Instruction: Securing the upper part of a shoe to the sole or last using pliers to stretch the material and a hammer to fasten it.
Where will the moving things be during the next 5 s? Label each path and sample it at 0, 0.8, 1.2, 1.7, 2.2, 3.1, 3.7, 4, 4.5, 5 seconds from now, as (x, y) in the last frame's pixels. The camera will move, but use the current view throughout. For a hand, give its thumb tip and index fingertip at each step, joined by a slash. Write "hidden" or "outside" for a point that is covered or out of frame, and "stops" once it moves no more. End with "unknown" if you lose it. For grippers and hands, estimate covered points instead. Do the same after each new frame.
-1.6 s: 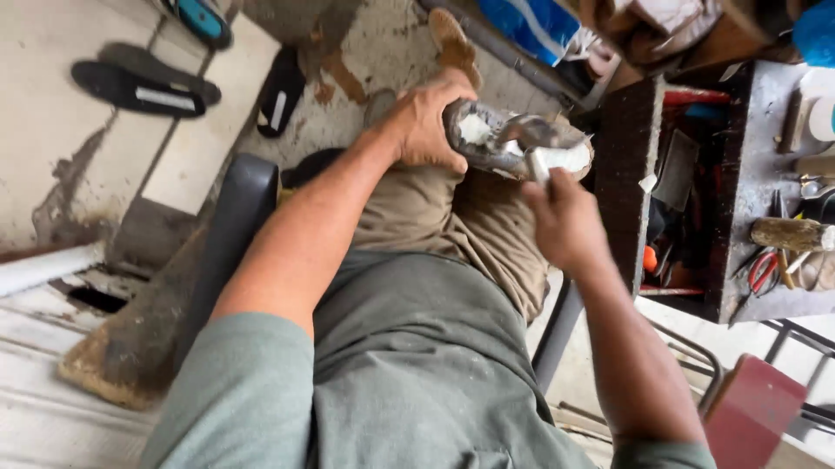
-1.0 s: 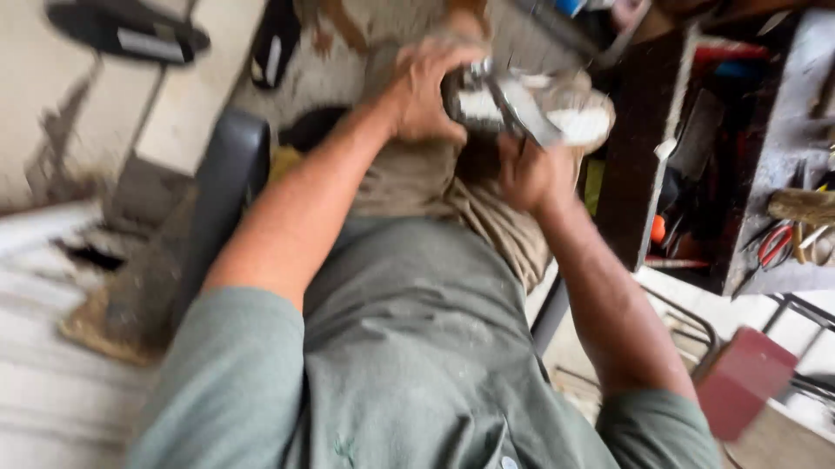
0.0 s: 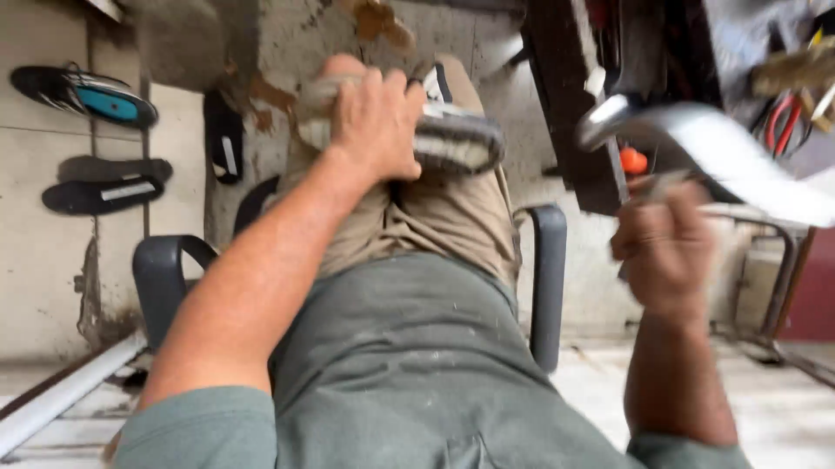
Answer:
metal cobbler's hammer: (678, 163) (550, 113) (483, 133) (440, 71) (429, 117) (415, 118) (371, 121) (420, 5) (415, 106) (533, 198)
black Adidas shoe with white stripes: (417, 130) (404, 124) (386, 117) (393, 129) (364, 131) (373, 141) (347, 134) (370, 128) (356, 133) (409, 81)
left hand: (414, 165)/(407, 99) (419, 168)/(398, 98) (372, 164)/(349, 92) (362, 150)/(355, 99) (351, 143)/(334, 92) (371, 149)/(262, 56) (357, 156)/(268, 95) (356, 145)/(260, 92) (355, 169)/(266, 105) (402, 75)/(371, 34)
right hand: (638, 210)/(620, 208) (539, 158)/(546, 167) (482, 163)/(499, 181) (453, 117)/(473, 131) (432, 165)/(431, 150) (405, 133)/(402, 109) (377, 153)/(401, 156) (377, 101)/(389, 110) (431, 147)/(449, 132) (514, 224)/(517, 228)

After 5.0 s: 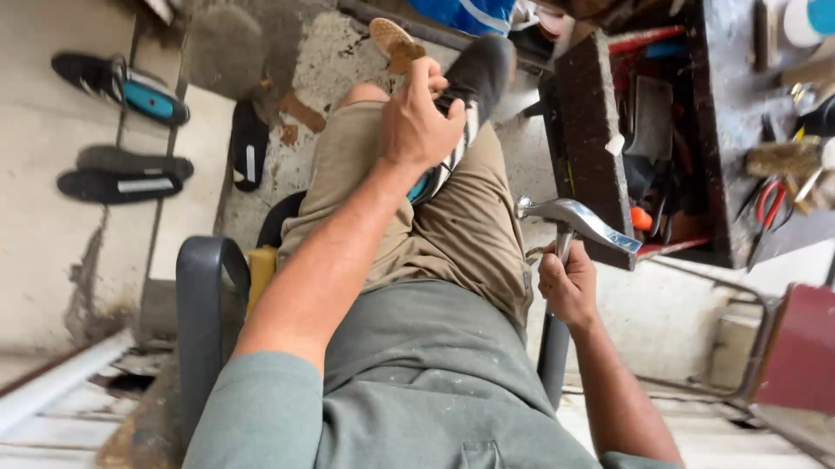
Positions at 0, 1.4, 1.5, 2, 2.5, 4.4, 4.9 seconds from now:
metal cobbler's hammer: (568, 231) (596, 169) (505, 183) (591, 153) (680, 179) hidden hidden
black Adidas shoe with white stripes: (463, 115) (456, 167) (451, 164) (457, 152) (426, 154) (462, 94) (395, 92)
left hand: (459, 109)/(437, 71) (466, 180)/(470, 139) (469, 174)/(474, 134) (471, 166)/(472, 123) (437, 155)/(425, 114) (315, 170)/(312, 179) (336, 133)/(331, 143)
right hand: (548, 254)/(549, 258) (547, 191)/(562, 174) (524, 197)/(526, 191) (547, 163)/(561, 184) (663, 207)/(678, 208) (526, 3)/(474, 11) unknown

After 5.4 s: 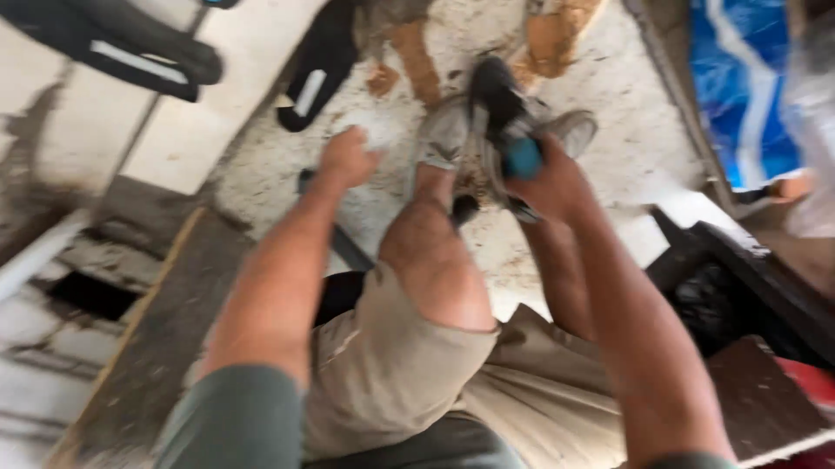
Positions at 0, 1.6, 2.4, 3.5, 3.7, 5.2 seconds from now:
black Adidas shoe with white stripes: (506, 130) (465, 54) stops
black Adidas shoe with white stripes: hidden hidden outside (643, 394) (554, 236) outside
tan rubber sole: hidden (540, 172) outside (335, 418) outside (472, 463)
right hand: (508, 184)/(530, 138) (534, 218)/(536, 187) outside (530, 357)/(579, 301) (533, 266)/(596, 195) outside

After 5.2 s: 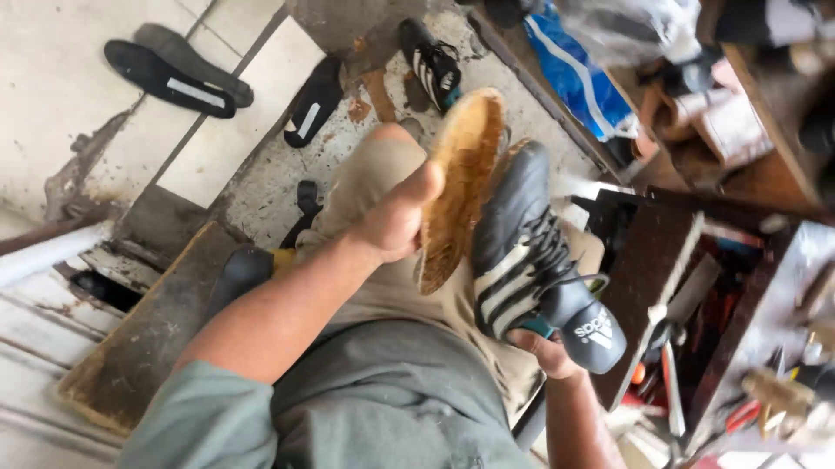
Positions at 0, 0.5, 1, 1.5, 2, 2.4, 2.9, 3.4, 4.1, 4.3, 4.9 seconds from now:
black Adidas shoe with white stripes: (528, 254) (555, 374) (542, 392) (544, 360) (575, 329) (600, 311) (568, 290) (556, 273) (540, 243) (520, 238) (497, 257)
tan rubber sole: (459, 185) (533, 296) (535, 307) (523, 310) (564, 296) (569, 274) (560, 250) (639, 263) (567, 253) (531, 260) (531, 225)
left hand: (440, 169)/(493, 141) (551, 362)/(582, 299) (539, 392)/(569, 359) (579, 352)/(537, 309) (536, 379)/(566, 290) (570, 365)/(606, 272) (534, 356)/(541, 239) (452, 258)/(475, 224) (429, 246)/(481, 266) (438, 241)/(488, 268) (470, 247)/(448, 162)
right hand: (512, 309)/(508, 283) (495, 421)/(499, 385) (526, 456)/(552, 384) unknown

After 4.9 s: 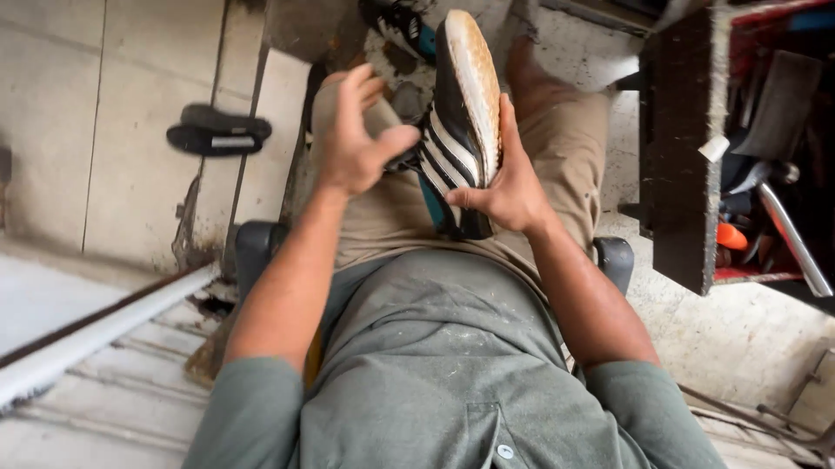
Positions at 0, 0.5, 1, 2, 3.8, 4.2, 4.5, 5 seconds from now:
black Adidas shoe with white stripes: (450, 143) (425, 170) (488, 72) outside hidden hidden (106, 146) (130, 162)
tan rubber sole: (475, 98) (432, 125) (474, 120) (526, 48) (386, 194) (436, 128) (491, 64) outside
left hand: (405, 137)/(368, 74) (393, 114)/(394, 90) (394, 101)/(368, 40) outside unknown
right hand: (446, 198)/(507, 98) (505, 205)/(499, 163) (562, 164)/(641, 49) (608, 114)/outside (462, 191)/(479, 153) (490, 107)/(499, 108) (508, 85)/(521, 62) (398, 1)/outside

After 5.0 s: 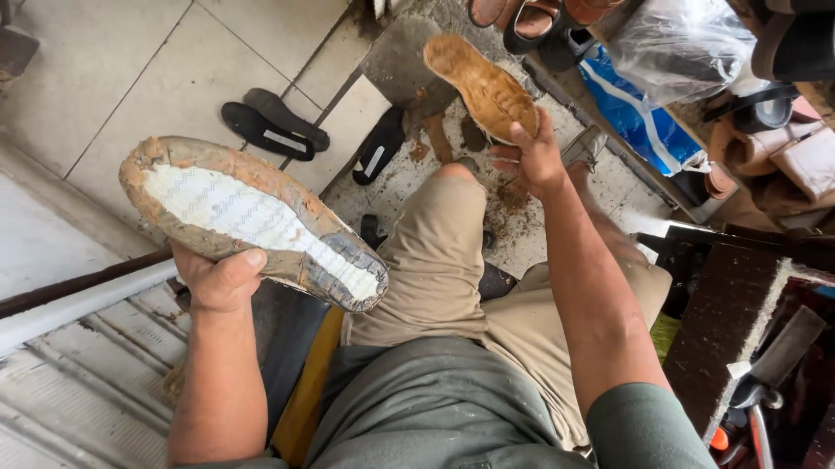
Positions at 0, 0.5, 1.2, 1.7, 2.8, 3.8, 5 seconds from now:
black Adidas shoe with white stripes: (254, 221) (376, 208) (547, 330) (587, 326) (730, 401) (594, 311) (580, 295)
tan rubber sole: (483, 89) (455, 80) stops
left hand: (262, 240)/(201, 172) (383, 257)/(309, 134) (549, 334)/(584, 288) (564, 341)/(586, 287) (632, 441)/(791, 384) (550, 344)/(574, 263) (527, 310)/(600, 259)
right hand: (515, 125)/(541, 114) (501, 269)/(515, 241) (672, 461)/(702, 449) (699, 420)/(721, 416) outside (746, 467)/outside (735, 411)/(765, 407)

